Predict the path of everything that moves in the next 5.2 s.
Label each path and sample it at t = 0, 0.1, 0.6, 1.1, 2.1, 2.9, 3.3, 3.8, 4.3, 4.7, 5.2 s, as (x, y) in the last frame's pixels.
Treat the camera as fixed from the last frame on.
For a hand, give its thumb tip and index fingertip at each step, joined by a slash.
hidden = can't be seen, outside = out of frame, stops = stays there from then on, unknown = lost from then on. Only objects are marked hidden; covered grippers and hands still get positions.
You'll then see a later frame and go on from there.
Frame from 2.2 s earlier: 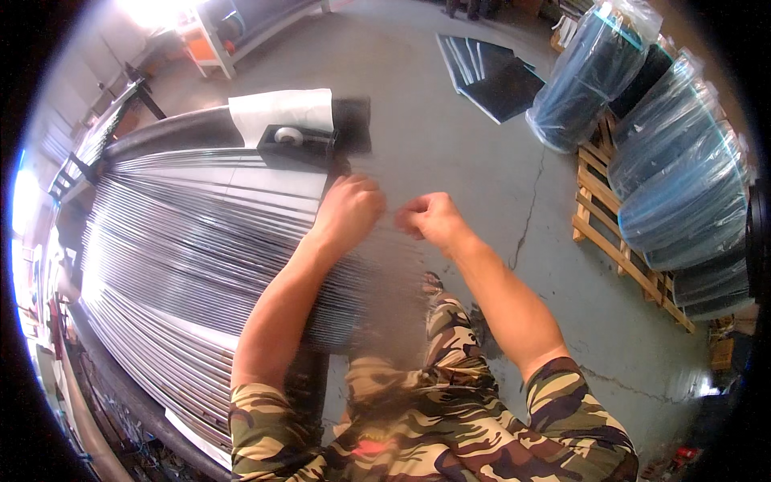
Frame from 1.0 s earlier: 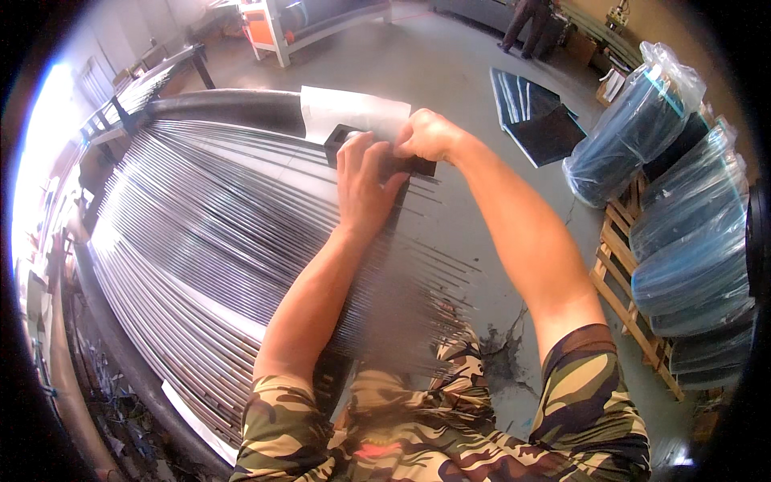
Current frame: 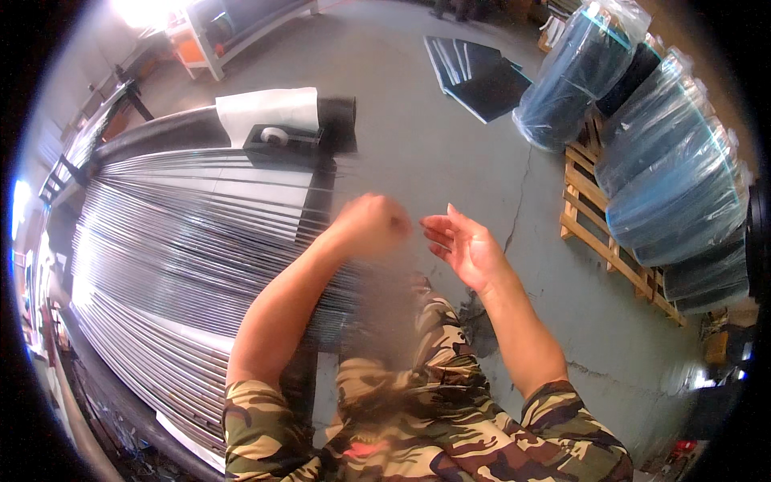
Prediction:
left hand: (402, 231)/(403, 228) (404, 226)/(405, 222) (410, 226)/(410, 220) (386, 224)/(390, 221) (359, 221)/(356, 216) (321, 158)/(290, 126) (323, 159)/(302, 130) (326, 157)/(326, 144) (388, 233)/(390, 227) stops
right hand: (452, 208)/(431, 222) (451, 204)/(430, 219) (442, 205)/(427, 219) (413, 223)/(416, 227) (396, 223)/(402, 228) (318, 132)/(319, 125) (320, 140)/(324, 135) (377, 157)/(380, 156) (433, 210)/(413, 223) stops

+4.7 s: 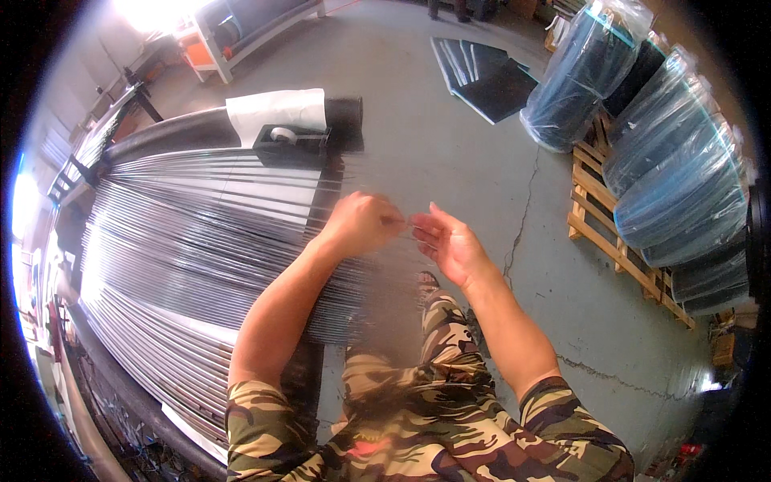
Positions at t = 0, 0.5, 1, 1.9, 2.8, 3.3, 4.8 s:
left hand: (397, 225)/(396, 220) (397, 227)/(399, 218) (398, 223)/(398, 213) (384, 218)/(384, 214) (329, 169)/(309, 145) (331, 167)/(312, 134) (406, 241)/(410, 233)
right hand: (434, 204)/(416, 218) (434, 203)/(418, 214) (416, 213)/(411, 218) (401, 223)/(402, 226) (399, 170)/(403, 163) (328, 137)/(330, 132) (446, 215)/(422, 231)

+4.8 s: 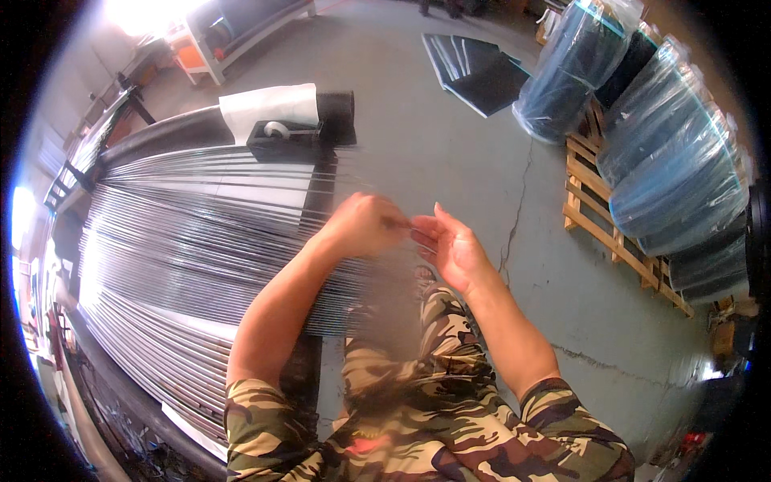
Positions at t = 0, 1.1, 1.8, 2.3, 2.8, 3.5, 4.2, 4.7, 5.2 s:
left hand: (400, 232)/(404, 223) (387, 220)/(383, 218) (373, 213)/(370, 216) (346, 187)/(325, 158) (325, 162)/(306, 129) (325, 164)/(314, 126) (393, 218)/(391, 208) (393, 222)/(390, 211) (387, 216)/(385, 210)
right hand: (439, 204)/(416, 221) (403, 220)/(406, 223) (393, 216)/(399, 219) (413, 182)/(418, 186) (322, 129)/(323, 124) (332, 136)/(339, 134) (430, 192)/(421, 202) (422, 194)/(409, 205) (399, 213)/(402, 214)

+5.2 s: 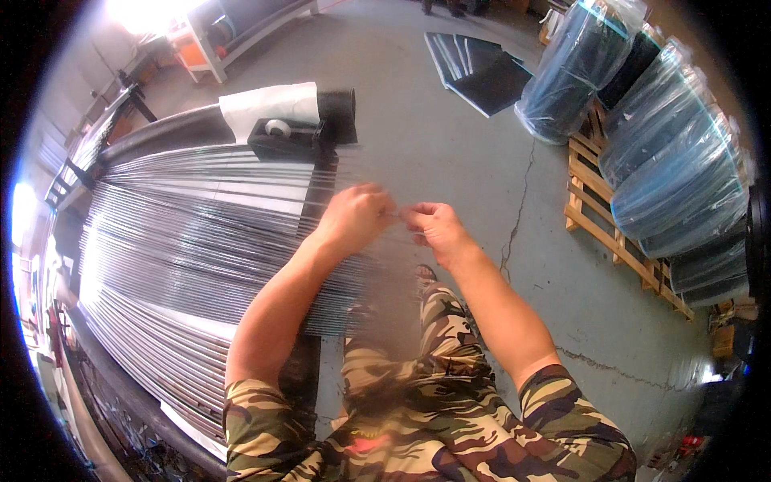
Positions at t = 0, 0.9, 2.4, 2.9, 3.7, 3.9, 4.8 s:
left hand: (387, 216)/(385, 210) (358, 213)/(356, 209) (322, 164)/(316, 127) (367, 212)/(369, 205) (384, 223)/(386, 213) (382, 221)/(386, 213) (364, 215)/(365, 212)
right hand: (399, 212)/(402, 214) (387, 217)/(393, 219) (336, 136)/(344, 133) (419, 183)/(411, 193) (421, 196)/(398, 209) (417, 197)/(398, 211) (387, 219)/(391, 220)

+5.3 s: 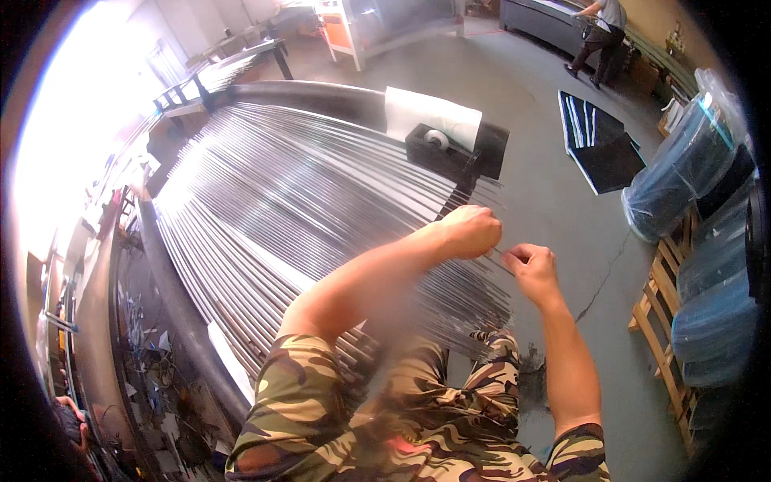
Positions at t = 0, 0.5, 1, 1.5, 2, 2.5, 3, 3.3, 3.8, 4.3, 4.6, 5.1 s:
left hand: (480, 245)/(481, 244) (474, 239)/(473, 238) (461, 227)/(457, 226) (454, 205)/(447, 193) (473, 172)/(455, 131) (471, 176)/(460, 143) (484, 182)/(488, 161) (513, 275)/(516, 258) (515, 277)/(516, 268) (510, 270)/(510, 265) (500, 262)/(503, 259) (478, 251)/(480, 246)
right hand: (504, 257)/(508, 258) (497, 254)/(503, 253) (490, 252)/(500, 252) (489, 278)/(486, 275) (472, 153)/(473, 149) (475, 158)/(478, 157) (514, 197)/(511, 200) (557, 259)/(536, 263) (553, 266)/(532, 271) (523, 271)/(522, 274) (518, 273)/(518, 276) (510, 269)/(511, 276)

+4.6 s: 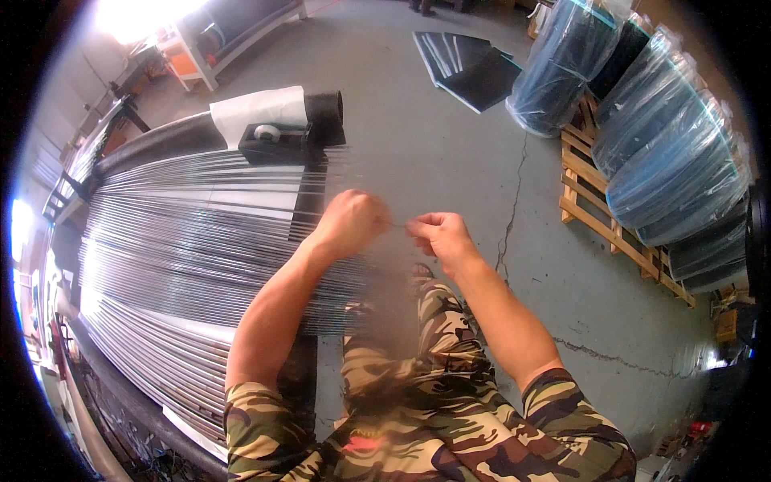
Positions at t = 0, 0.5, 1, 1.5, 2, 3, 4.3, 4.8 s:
left hand: (382, 224)/(385, 218) (357, 222)/(356, 216) (341, 215)/(337, 213) (310, 189)/(301, 180) (300, 177)/(291, 173) (319, 153)/(294, 126) (369, 228)/(373, 216) (371, 226)/(370, 218)
right hand: (408, 225)/(411, 227) (397, 225)/(403, 230) (394, 221)/(400, 223) (356, 217)/(365, 207) (334, 257)/(346, 255) (321, 128)/(324, 129) (405, 201)/(393, 213) (400, 201)/(390, 212)

